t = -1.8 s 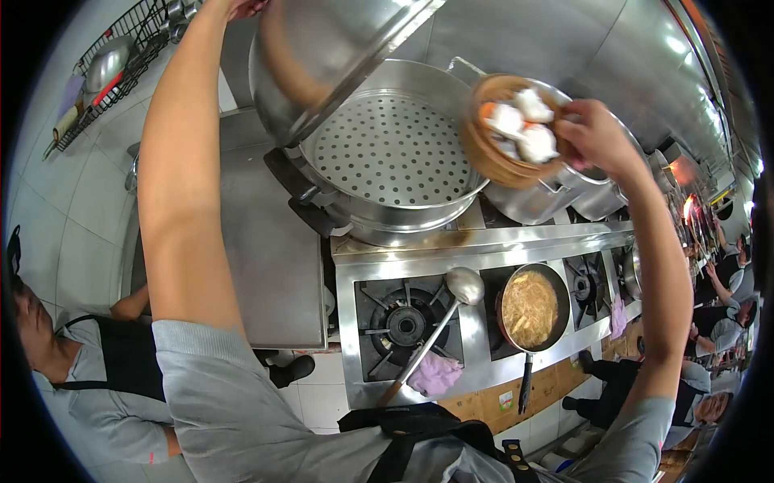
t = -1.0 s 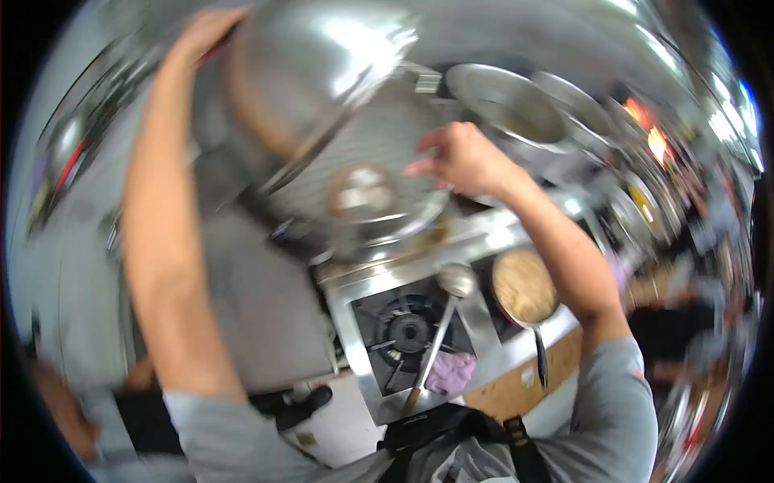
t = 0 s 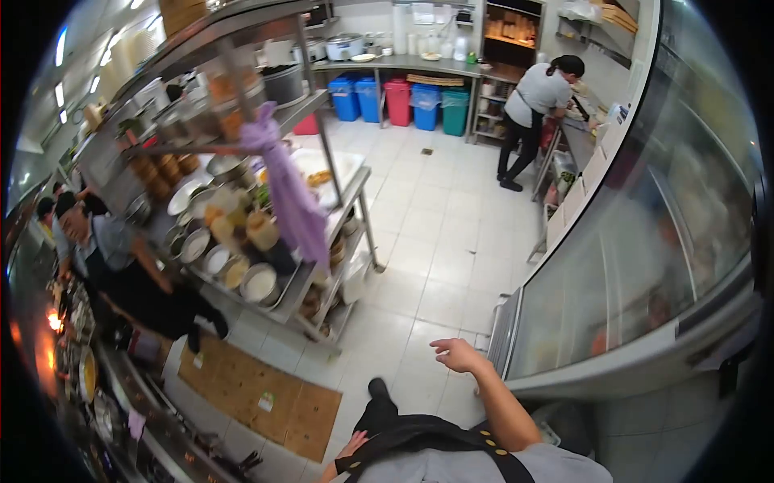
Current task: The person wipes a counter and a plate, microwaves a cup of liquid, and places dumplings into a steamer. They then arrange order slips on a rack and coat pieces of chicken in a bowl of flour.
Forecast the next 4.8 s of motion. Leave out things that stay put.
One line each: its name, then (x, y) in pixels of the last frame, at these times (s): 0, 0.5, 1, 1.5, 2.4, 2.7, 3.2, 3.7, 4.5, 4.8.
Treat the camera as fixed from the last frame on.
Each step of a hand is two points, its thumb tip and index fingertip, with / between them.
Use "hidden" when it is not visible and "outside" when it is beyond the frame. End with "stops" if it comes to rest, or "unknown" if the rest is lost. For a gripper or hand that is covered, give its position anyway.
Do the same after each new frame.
left hand: (363, 438)/(358, 427) (393, 257)/(391, 255) (407, 190)/(406, 192) (400, 118)/(400, 121) (400, 103)/(400, 106) (401, 97)/(401, 98) (408, 132)/(407, 142) (403, 141)/(405, 152) (303, 93)/(296, 97) (342, 102)/(334, 107)
right hand: (437, 355)/(432, 340) (438, 212)/(431, 205) (460, 82)/(457, 80) (437, 76)/(434, 76) (456, 21)/(454, 20) (455, 24)/(454, 22) (414, 91)/(416, 91) (371, 118)/(371, 119) (268, 55)/(257, 58) (253, 44)/(244, 48)

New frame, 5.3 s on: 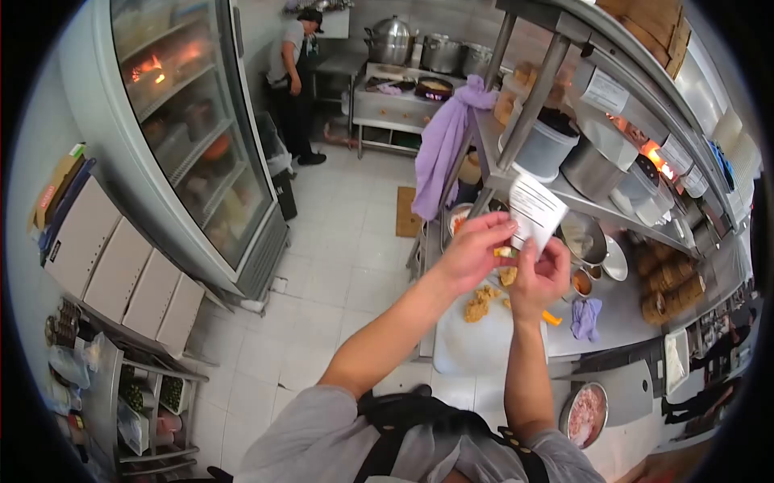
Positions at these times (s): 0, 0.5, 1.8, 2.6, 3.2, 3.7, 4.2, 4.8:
white order slip: (535, 213) (528, 208) (650, 174) (649, 145) (649, 145) (650, 142) (654, 138) (660, 140)
left hand: (507, 222)/(520, 217) (498, 211)/(513, 201) (622, 168)/(633, 151) (640, 152)/(634, 143) (640, 150)/(634, 142) (639, 147)/(632, 139) (649, 135)/(636, 123) (641, 243)/(637, 236)
right hand: (531, 239)/(538, 236) (531, 231)/(536, 231) (518, 379)/(518, 372) (573, 380)/(574, 374) (567, 385)/(567, 379) (568, 386)/(568, 379) (569, 385)/(570, 378) (644, 306)/(647, 302)

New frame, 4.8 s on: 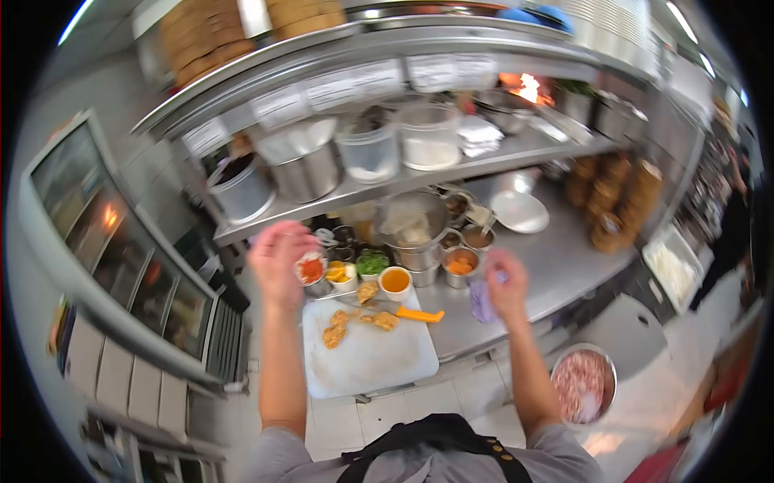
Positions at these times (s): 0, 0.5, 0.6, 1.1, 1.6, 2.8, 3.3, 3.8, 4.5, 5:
left hand: (290, 226)/(296, 220) (626, 385)/(656, 306) (620, 367)/(645, 294) (407, 279)/(423, 283) (629, 352)/(668, 358) (507, 356)/(556, 310) (515, 395)/(502, 389) (526, 389)/(508, 379) (477, 314)/(459, 310) (464, 319)/(454, 314)
right hand: (488, 264)/(489, 257) (464, 136)/(467, 119) (463, 138)/(466, 122) (466, 139)/(468, 128) stops

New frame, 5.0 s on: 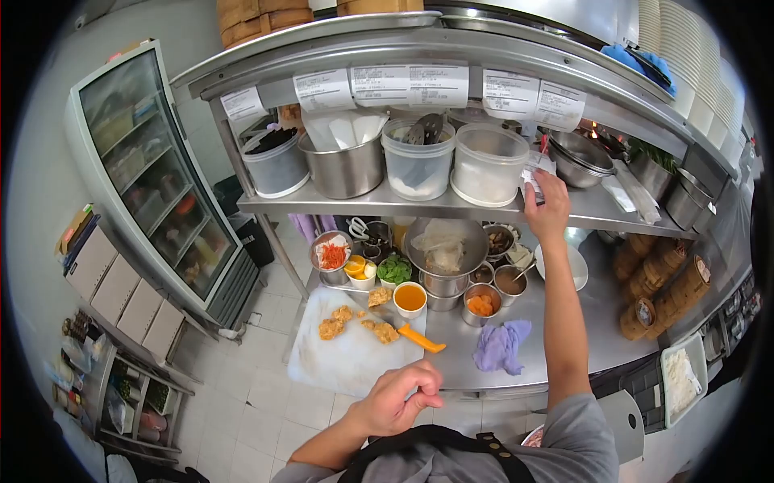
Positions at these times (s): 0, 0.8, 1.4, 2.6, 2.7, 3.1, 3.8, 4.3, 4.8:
white order slip: (380, 85) (380, 85) (380, 85) (380, 85) (380, 85) (380, 85) (468, 90) stops
white order slip: (438, 86) (438, 86) (438, 86) (438, 86) (438, 86) (497, 107) (538, 101) stops
white order slip: (510, 94) (510, 94) (510, 94) (566, 109) stops
white order slip: (560, 106) (560, 106) (560, 106) (607, 123) stops
left hand: (439, 393)/(429, 387) (390, 362)/(376, 333) (445, 236)/(438, 204) (561, 111)/(546, 114) (509, 119)/(491, 120) (369, 150)/(366, 143) (486, 104)/(484, 106) (545, 316)/(546, 303) unknown
right hand: (531, 183)/(538, 172) (533, 183)/(539, 173) (572, 148)/(576, 133) (623, 143)/(625, 138) (563, 139)/(559, 131) (495, 126)/(493, 122) (542, 263)/(550, 251) (682, 299)/(690, 295) unknown

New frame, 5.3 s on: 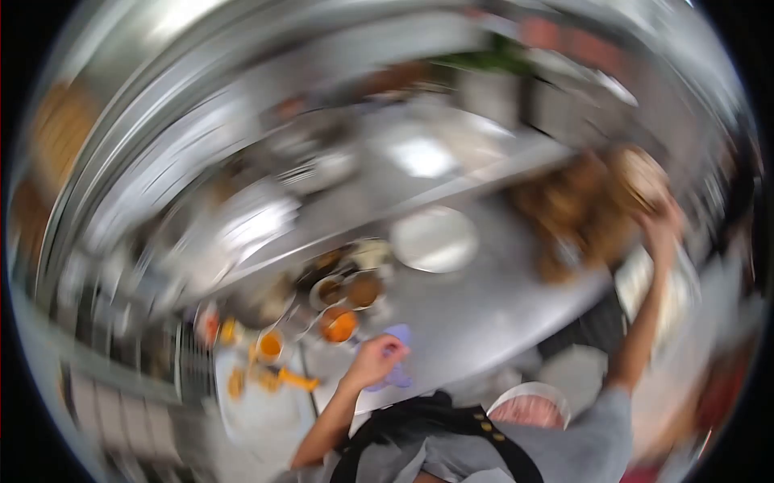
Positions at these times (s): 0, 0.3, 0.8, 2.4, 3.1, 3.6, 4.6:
bamboo basket of pork dumplings: (641, 181) (539, 319) (484, 332) stops
bamboo basket of white dumplings: hidden hidden hidden (417, 330) (412, 334) (417, 321) (513, 304)
bamboo basket of chicken feet: (585, 162) (585, 162) (585, 162) hidden (554, 243) (494, 318) (477, 338)
left hand: (402, 346)/(402, 343) (520, 204)/(516, 195) (543, 136)/(537, 123) (404, 348)/(402, 338) (395, 336)/(391, 323) (399, 321)/(402, 314) (481, 309)/(473, 298)
right hand: (637, 209)/(651, 197) (544, 348)/(564, 334) (541, 310)/(550, 293) (586, 146)/(586, 159) (577, 244)/(580, 250) (519, 320)/(522, 318) (529, 312)/(526, 306)

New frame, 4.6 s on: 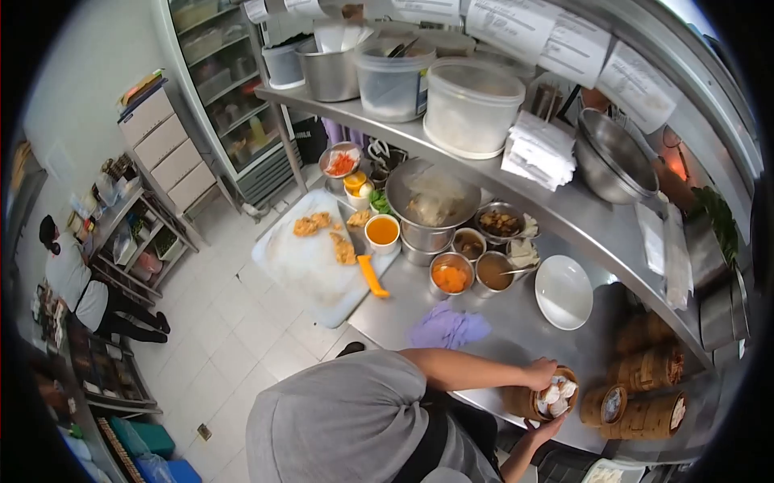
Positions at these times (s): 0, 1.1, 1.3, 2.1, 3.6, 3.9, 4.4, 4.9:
bamboo basket of white dumplings: (555, 394) hidden hidden hidden (538, 389) stops
white order slip: (637, 87) (655, 107) (643, 88) stops
left hand: (549, 376)/(551, 362) (484, 21)/(489, 32) (459, 96)/(464, 95) (137, 370)/(143, 376) (244, 33)/(242, 30) (256, 14)/(257, 11) (271, 26)/(265, 28) (267, 14)/(258, 17)
right hand: (568, 412)/(564, 406) (666, 111)/(664, 115) (641, 148)/(650, 150) (526, 127)/(527, 119) (80, 328)/(90, 353) (113, 460)/(115, 444) (407, 334)/(406, 320) (301, 15)/(304, 18)

